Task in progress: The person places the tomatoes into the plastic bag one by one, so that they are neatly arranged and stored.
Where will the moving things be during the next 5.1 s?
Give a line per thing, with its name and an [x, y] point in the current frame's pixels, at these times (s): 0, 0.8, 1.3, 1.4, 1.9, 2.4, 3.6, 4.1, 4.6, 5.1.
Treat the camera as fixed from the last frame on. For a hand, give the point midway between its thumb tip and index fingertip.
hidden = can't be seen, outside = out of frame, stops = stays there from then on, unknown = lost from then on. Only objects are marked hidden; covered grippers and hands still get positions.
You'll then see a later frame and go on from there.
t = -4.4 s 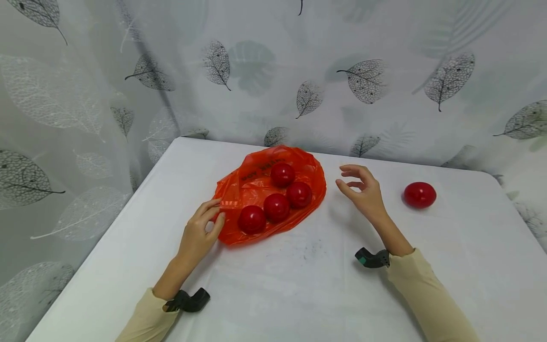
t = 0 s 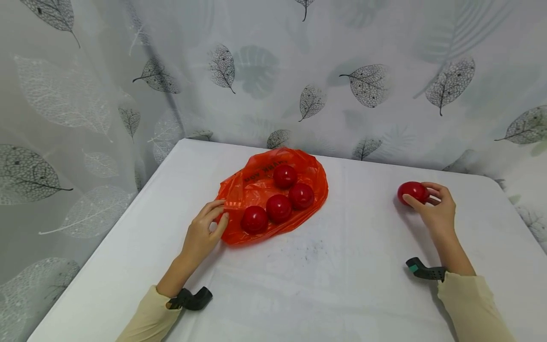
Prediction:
red tomato: [413, 193] [384, 192] [368, 188] [364, 186] [347, 180] [333, 176] [289, 178] [274, 180] [260, 185] [256, 190]
right hand: [419, 187] [390, 186] [373, 183] [369, 181] [351, 176] [337, 173] [293, 177] [277, 180] [261, 184] [255, 189]

